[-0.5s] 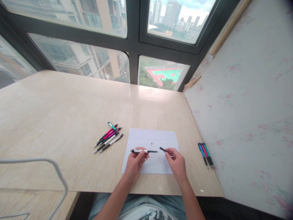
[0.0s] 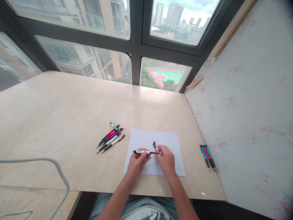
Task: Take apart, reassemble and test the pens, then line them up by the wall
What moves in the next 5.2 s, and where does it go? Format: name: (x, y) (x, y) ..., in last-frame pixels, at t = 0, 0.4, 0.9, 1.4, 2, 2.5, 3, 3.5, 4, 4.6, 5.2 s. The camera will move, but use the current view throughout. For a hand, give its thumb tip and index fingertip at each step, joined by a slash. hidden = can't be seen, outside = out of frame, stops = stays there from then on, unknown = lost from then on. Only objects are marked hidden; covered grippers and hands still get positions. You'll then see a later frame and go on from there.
black pen front tube: (155, 153) (158, 156) (160, 157) (160, 156) (162, 154) (169, 157) (164, 150) (159, 147) stops
right hand: (158, 149)/(157, 148) (162, 154)/(159, 162) (162, 155)/(158, 164) (160, 157)/(159, 160) (163, 157)/(161, 156) (171, 160)/(168, 160) (165, 154)/(164, 155) (165, 149)/(160, 154) (162, 158)/(160, 161) (168, 151)/(167, 152) (160, 153)/(157, 154)

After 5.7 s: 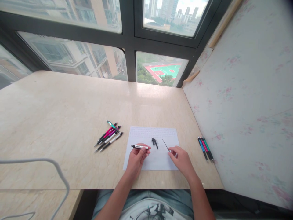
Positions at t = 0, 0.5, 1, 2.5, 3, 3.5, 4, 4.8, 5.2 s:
white pen barrel with black clicker: (141, 147) (141, 147) (145, 150) (144, 148) (146, 152) (155, 146) (162, 143) (161, 145) (161, 145)
thin ink refill: (167, 146) (159, 144) stops
left hand: (145, 148)/(146, 147) (146, 148)/(147, 147) (151, 152)/(150, 151) (149, 151)/(150, 154) (153, 153)/(152, 157) (153, 154)/(152, 152) (152, 153)/(152, 151) stops
right hand: (170, 153)/(167, 152) (158, 151)/(155, 149) (153, 150)/(151, 152) (156, 149)/(153, 148) (154, 158)/(149, 153) (159, 153)/(158, 152) (165, 149)/(166, 150) (169, 149)/(168, 153) (169, 150)/(167, 153)

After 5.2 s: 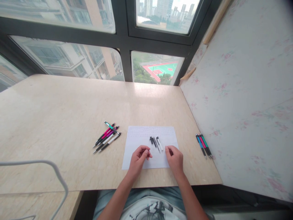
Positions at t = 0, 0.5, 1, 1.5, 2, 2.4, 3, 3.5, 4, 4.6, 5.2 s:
white pen barrel with black clicker: (160, 144) (159, 143) (150, 144) (143, 149) (141, 147) stops
left hand: (148, 150)/(149, 151) (147, 151)/(148, 150) (146, 150)/(149, 150) (145, 149)/(146, 150) (145, 149)/(145, 148) (146, 149)/(145, 148) (145, 149)/(146, 147) (144, 150)/(145, 149) (144, 150)/(145, 149) (141, 149)/(142, 148) (145, 149)/(145, 148)
right hand: (167, 148)/(166, 152) (164, 148)/(164, 150) (157, 151)/(156, 154) (160, 143)/(156, 140) (159, 143)/(156, 142) (160, 144)/(159, 145) (150, 150)/(150, 151) (150, 152)/(148, 153) (149, 153)/(148, 154) (151, 153)/(148, 152) (160, 152)/(160, 151)

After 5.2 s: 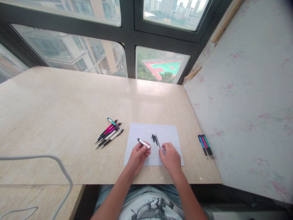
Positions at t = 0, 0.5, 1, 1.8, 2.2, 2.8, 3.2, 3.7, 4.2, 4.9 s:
thin ink refill: (158, 142) (158, 142) (157, 140) (157, 141) (158, 142) (158, 142) (158, 142) (159, 142) (158, 144) (160, 153)
small pen spring: hidden hidden hidden hidden (153, 148) (160, 140) (160, 141) (160, 141) hidden hidden
right hand: (162, 150)/(162, 149) (162, 148)/(161, 147) (159, 145)/(156, 142) (158, 140)/(155, 138) (155, 153)/(152, 150) (163, 144)/(160, 141) (160, 148)/(161, 149) (161, 148)/(161, 150) (162, 151)/(161, 153) (168, 157)/(165, 158)

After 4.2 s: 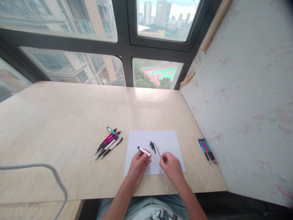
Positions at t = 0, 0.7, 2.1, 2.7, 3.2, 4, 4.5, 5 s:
thin ink refill: (158, 152) (160, 161) (155, 158) (154, 157) (154, 157) stops
right hand: (163, 159)/(162, 161) (169, 165)/(166, 166) (159, 157)/(155, 156) (162, 151)/(158, 148) (159, 150)/(156, 148) (164, 158)/(165, 159) (164, 157)/(163, 159) (164, 159)/(164, 161)

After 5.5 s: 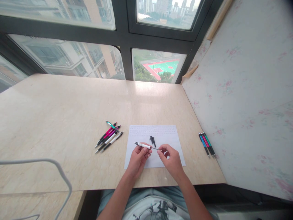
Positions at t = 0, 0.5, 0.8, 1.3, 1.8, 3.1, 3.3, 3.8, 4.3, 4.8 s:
black pen front tube: (154, 142) (154, 142) (160, 141) (168, 151) (157, 150) stops
right hand: (160, 151)/(159, 152) (156, 147)/(157, 146) (162, 144)/(162, 146) (173, 153)/(171, 153) (161, 152)/(159, 152) (161, 151)/(160, 150) (162, 149)/(162, 158) (161, 151)/(160, 152) (161, 151)/(161, 152) (160, 152)/(160, 157)

